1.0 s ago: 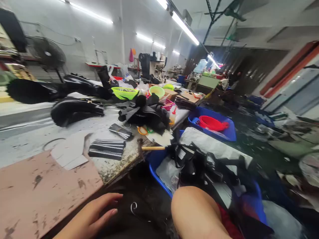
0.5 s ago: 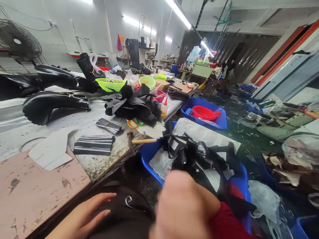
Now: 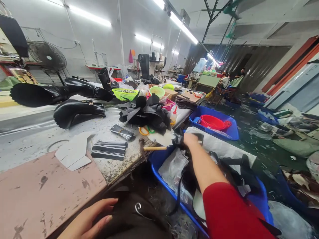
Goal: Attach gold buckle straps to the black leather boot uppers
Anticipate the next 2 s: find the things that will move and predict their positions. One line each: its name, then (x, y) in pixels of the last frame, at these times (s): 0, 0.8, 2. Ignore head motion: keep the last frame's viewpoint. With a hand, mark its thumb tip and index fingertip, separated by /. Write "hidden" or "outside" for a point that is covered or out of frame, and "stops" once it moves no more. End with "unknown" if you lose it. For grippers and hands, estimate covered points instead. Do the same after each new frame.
black leather boot upper with buckle straps: (192, 169) (40, 203) outside
left hand: (110, 214)/(117, 202) outside outside
right hand: (180, 137)/(183, 135) (40, 143)/(19, 146) (23, 193)/(26, 190)

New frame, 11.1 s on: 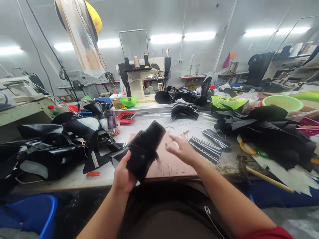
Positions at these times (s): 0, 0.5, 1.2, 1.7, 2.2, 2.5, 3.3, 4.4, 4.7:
black leather boot upper with buckle straps: (142, 150) (156, 155) (144, 138) (143, 134) (145, 143) (146, 140) (146, 141) (142, 145) (142, 149)
left hand: (131, 152)/(141, 149) (139, 158)/(147, 152) (141, 149)/(145, 141) (144, 146)/(149, 139) (149, 153)/(155, 149) (146, 151)/(155, 143) (144, 154)/(155, 144) (144, 160)/(149, 145) (149, 159)/(153, 148)
right hand: (166, 145)/(167, 136) (170, 131)/(180, 138) (164, 150)/(156, 136) (166, 146)/(156, 132) (165, 147)/(154, 139) (165, 148)/(156, 141) (164, 150)/(159, 149) (161, 153)/(156, 138) (154, 156)/(154, 142)

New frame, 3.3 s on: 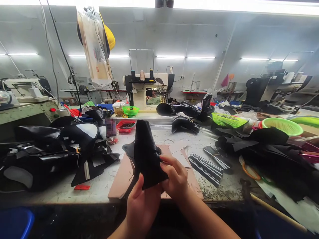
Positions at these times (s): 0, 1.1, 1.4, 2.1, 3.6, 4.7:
black leather boot upper with buckle straps: (147, 158) (142, 162) (141, 166) (154, 164) (146, 165) (147, 175)
left hand: (143, 172)/(156, 162) (142, 180)/(149, 162) (148, 179)/(153, 165) (135, 177)/(141, 170) (157, 175)/(162, 174) (124, 165)/(123, 164)
right hand: (165, 170)/(160, 169) (162, 172)/(158, 156) (154, 175)/(154, 159) (186, 161)/(186, 161) (160, 168)/(158, 173) (185, 164)/(173, 177)

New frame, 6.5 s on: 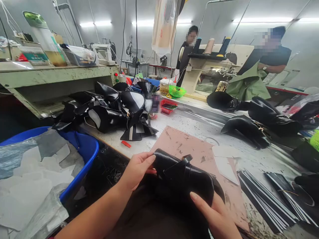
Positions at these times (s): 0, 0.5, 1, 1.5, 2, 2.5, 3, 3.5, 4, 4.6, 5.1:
black leather boot upper with buckle straps: (183, 181) (184, 177) (187, 173) (192, 173) (193, 169) (190, 174) (187, 174) (192, 159) (192, 155) (185, 158) (191, 158)
left hand: (157, 157)/(162, 156) (160, 152)/(159, 153) (175, 162)/(172, 160) (191, 176)/(187, 171) (199, 180)/(195, 171) (195, 183)/(192, 173) (169, 158)/(166, 156) (164, 143)/(161, 140) unknown
right hand: (193, 189)/(188, 182) (193, 187)/(191, 180) (196, 186)/(194, 176) (205, 192)/(199, 175) (205, 188)/(200, 181) (204, 194)/(196, 190) (201, 195)/(191, 188) (205, 179)/(204, 178) (192, 162)/(191, 152) (220, 196)/(211, 185) (235, 194)/(225, 194)

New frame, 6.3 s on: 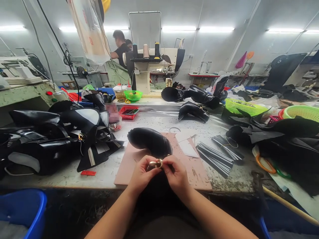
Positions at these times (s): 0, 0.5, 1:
left hand: (161, 168)/(157, 164) (162, 171)/(165, 170) (166, 173)/(169, 170)
right hand: (165, 162)/(163, 163) (166, 169)/(159, 165) (174, 189)/(164, 184)

